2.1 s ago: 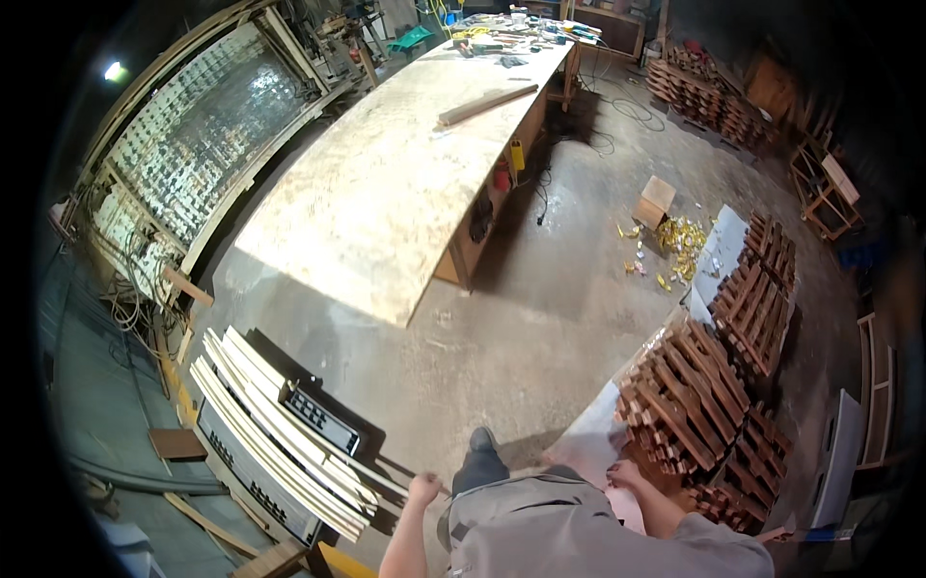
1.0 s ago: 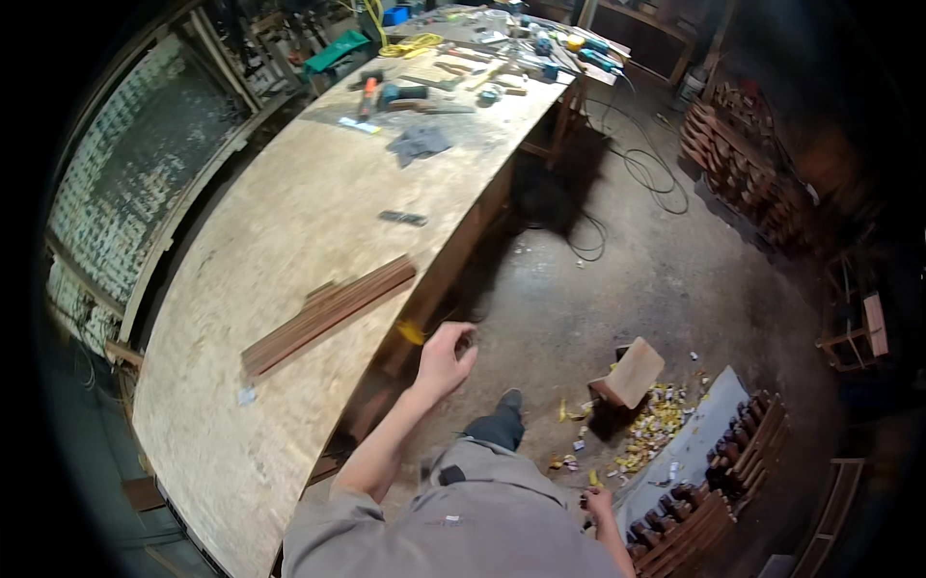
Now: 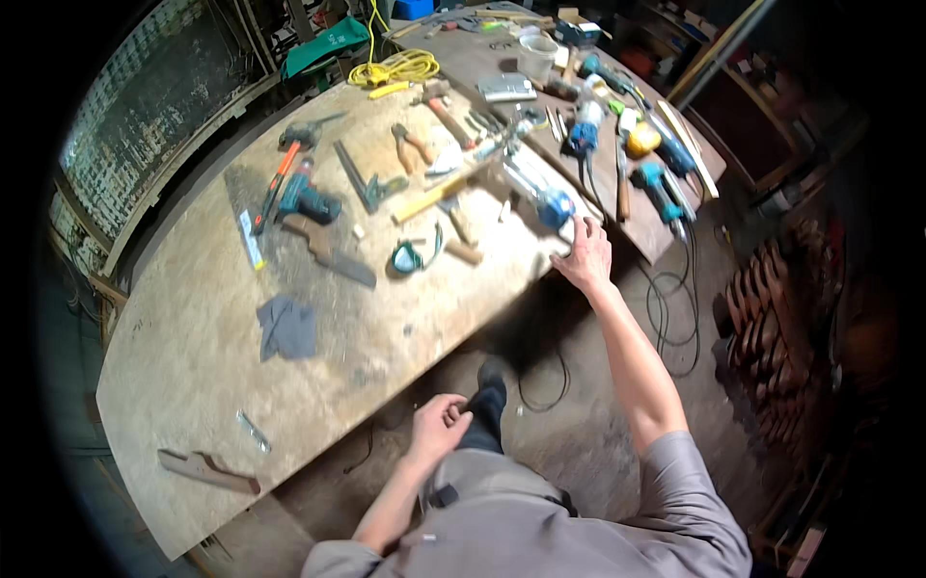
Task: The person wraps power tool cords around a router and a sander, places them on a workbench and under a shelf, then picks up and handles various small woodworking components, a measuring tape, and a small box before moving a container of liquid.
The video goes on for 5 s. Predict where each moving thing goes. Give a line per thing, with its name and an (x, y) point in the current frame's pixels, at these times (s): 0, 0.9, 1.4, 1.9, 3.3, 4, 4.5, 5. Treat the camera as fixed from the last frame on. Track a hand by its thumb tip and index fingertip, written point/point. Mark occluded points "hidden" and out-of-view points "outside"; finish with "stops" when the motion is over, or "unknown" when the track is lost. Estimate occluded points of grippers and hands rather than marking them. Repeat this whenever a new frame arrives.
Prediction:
trim router with wooden guide fence: (532, 188) (596, 270) outside (626, 539) outside (534, 561) (562, 561) (597, 546)
left hand: (467, 417)/(463, 404) (644, 286)/(607, 247) (692, 546)/(625, 555) (660, 549)/(595, 533) outside/(547, 558) (560, 551)/(511, 537) (559, 560)/(541, 536) (595, 559)/(564, 536)
right hand: (557, 256)/(578, 214) (620, 319)/(605, 258) (636, 314)/(638, 317) (661, 469)/(638, 466) (656, 454)/(654, 455) (618, 425)/(602, 426) (648, 466)/(644, 462) (572, 463)/(577, 460)

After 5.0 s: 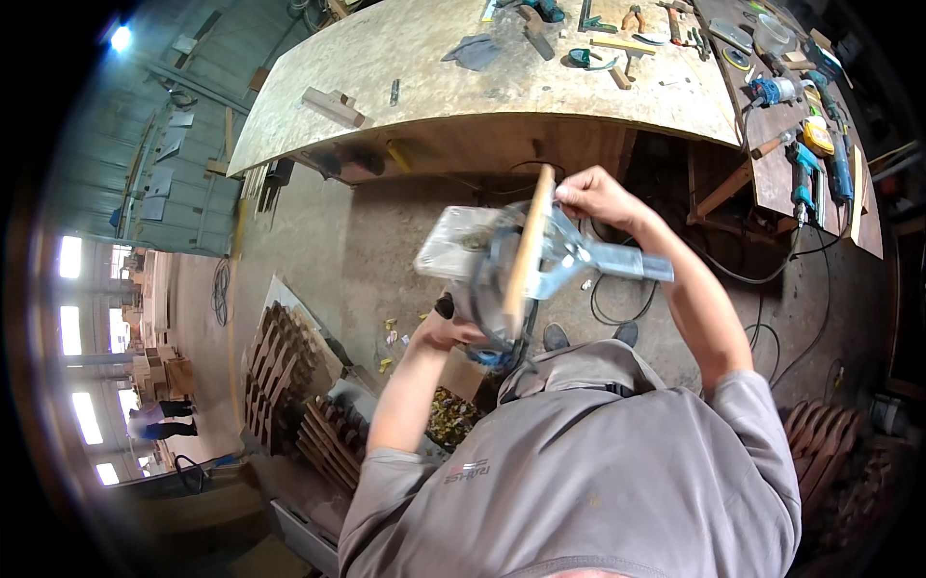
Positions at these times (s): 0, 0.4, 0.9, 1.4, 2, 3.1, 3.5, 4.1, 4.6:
trim router with wooden guide fence: (495, 282) (391, 242) (433, 276) (484, 300) (430, 196) (537, 293) (508, 267) (475, 239) (479, 248)
left hand: (479, 301)/(489, 260) (397, 250)/(401, 218) (422, 274)/(448, 261) (448, 321)/(470, 280) (428, 186)/(433, 177) (529, 311)/(544, 279) (492, 299)/(521, 263) (464, 250)/(491, 229) (452, 255)/(511, 224)
right hand: (557, 192)/(564, 210) (548, 282)/(544, 271) (572, 309)/(573, 294) (552, 187)/(545, 180) (560, 282)/(559, 276) (599, 138)/(599, 135) (577, 246)/(582, 246) (589, 314)/(585, 311) (592, 310)/(591, 306)

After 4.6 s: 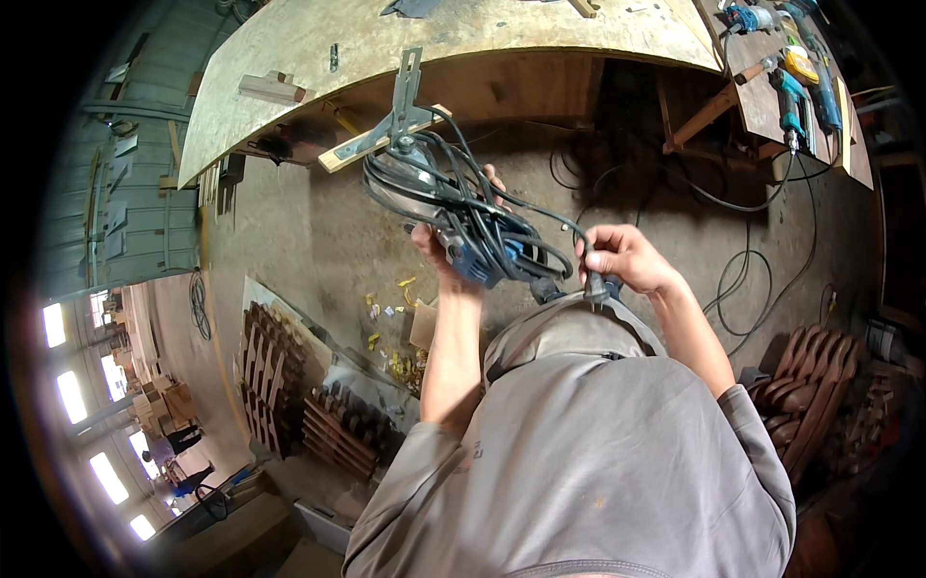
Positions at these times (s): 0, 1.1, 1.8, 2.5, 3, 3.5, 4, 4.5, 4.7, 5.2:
trim router with wooden guide fence: (446, 210) (456, 209) (471, 204) (483, 200) (482, 200) (468, 198) (551, 221) (717, 331) (735, 305) (726, 172)
left hand: (416, 223)/(479, 176) (450, 224)/(468, 196) (475, 216)/(483, 190) (480, 206)/(496, 187) (479, 207)/(489, 192) (461, 199)/(479, 186) (550, 232)/(557, 217) (594, 316)/(586, 319) (579, 327)/(573, 329) (632, 358)/(634, 358)
right hand: (587, 260)/(583, 255) (570, 212)/(569, 210) (577, 233)/(578, 210) (589, 248)/(593, 214) (585, 259)/(584, 232) (596, 294)/(600, 266) (564, 248)/(571, 203) (722, 338)/(722, 330) (738, 310)/(742, 306) (728, 172)/(731, 167)

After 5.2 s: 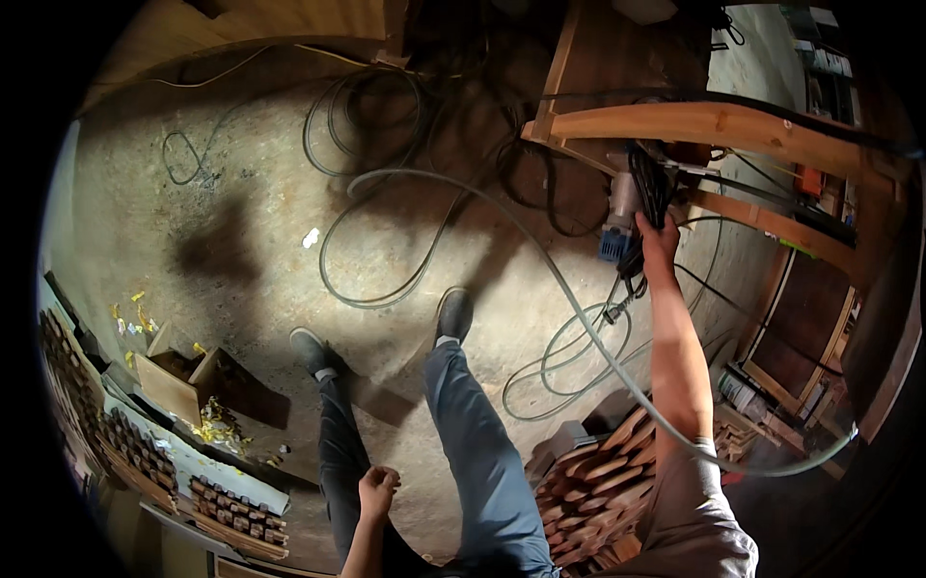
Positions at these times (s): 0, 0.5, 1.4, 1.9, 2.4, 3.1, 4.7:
trim router with wooden guide fence: (634, 210) (645, 132) hidden hidden hidden hidden hidden
teal pneumatic nail gun: (897, 292) (897, 292) (897, 292) (897, 292) (883, 258) (447, 471) outside
gray air hose: (557, 275) (557, 275) (557, 275) (557, 275) (557, 275) (415, 389) (391, 285)
left hand: (391, 476)/(395, 475) (410, 453)/(410, 455) (361, 427)/(358, 422) (256, 499)/(254, 490) outside/(595, 565) (404, 558)/(380, 553) (308, 441)/(306, 437)
right hand: (638, 213)/(647, 203) (657, 134)/(666, 128) (637, 330)/(638, 326) (913, 335)/(917, 329) (867, 306)/(856, 310) (409, 479)/(406, 467) outside

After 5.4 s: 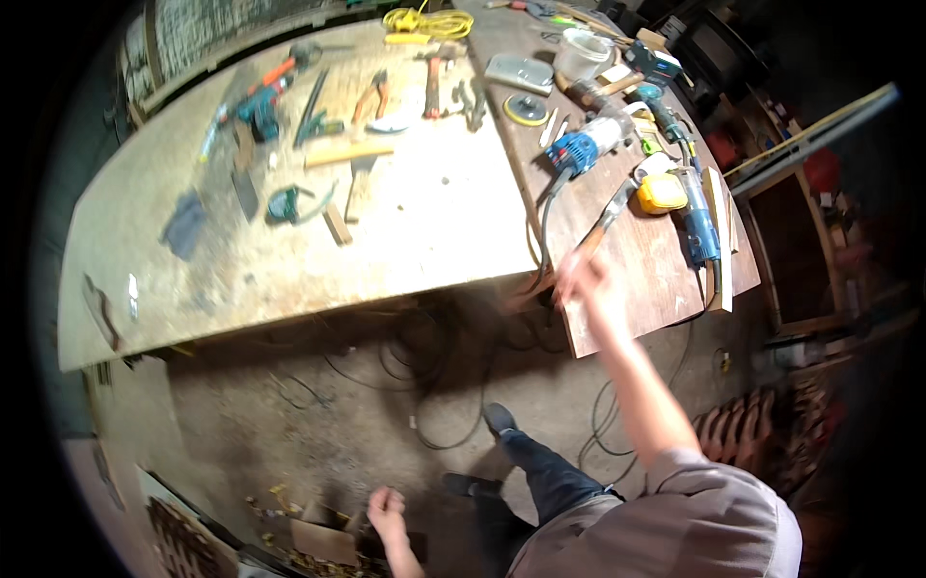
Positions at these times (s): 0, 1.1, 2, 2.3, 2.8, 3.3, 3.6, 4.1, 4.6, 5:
blue and silver trim router with clear base: (587, 144) (424, 396) (427, 560) outside outside outside outside outside (357, 556) (269, 560)
left hand: (396, 497)/(388, 488) (506, 527)/(458, 438) outside outside outside outside unknown
right hand: (568, 260)/(567, 266) (554, 512)/(555, 438) outside outside outside outside outside outside outside outside

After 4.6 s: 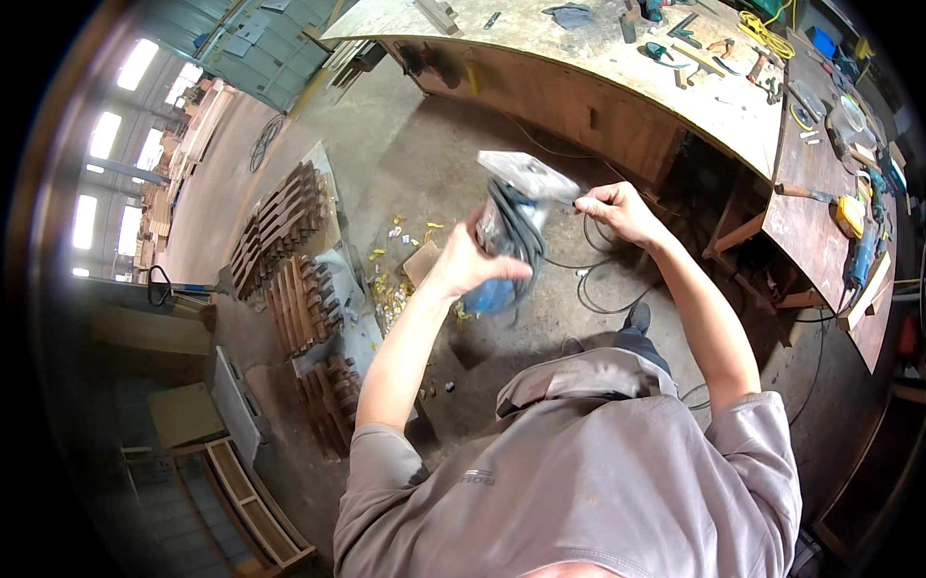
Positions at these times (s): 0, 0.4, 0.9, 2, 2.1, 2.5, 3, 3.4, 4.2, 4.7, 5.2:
blue and silver trim router with clear base: (509, 238) (447, 180) (483, 294) (566, 265) (582, 281) (636, 309) (687, 348) (724, 326) (772, 255) hidden hidden
left hand: (530, 274)/(512, 209) (450, 157)/(461, 158) (496, 317)/(502, 283) (539, 244)/(563, 247) (554, 259)/(583, 265) (645, 307)/(636, 302) (685, 356)/(677, 349) (663, 361)/(661, 359) (630, 402)/(628, 402) (613, 373)/(612, 372) (578, 341)/(579, 334)
right hand: (580, 202)/(580, 211) (535, 262)/(527, 259) (568, 222)/(565, 204) (587, 310)/(585, 288) (600, 325)/(600, 303) (645, 331)/(668, 298) (689, 355)/(690, 344) (726, 326)/(727, 326) (764, 246)/(773, 245) (716, 316)/(719, 313) (846, 260)/(871, 254)

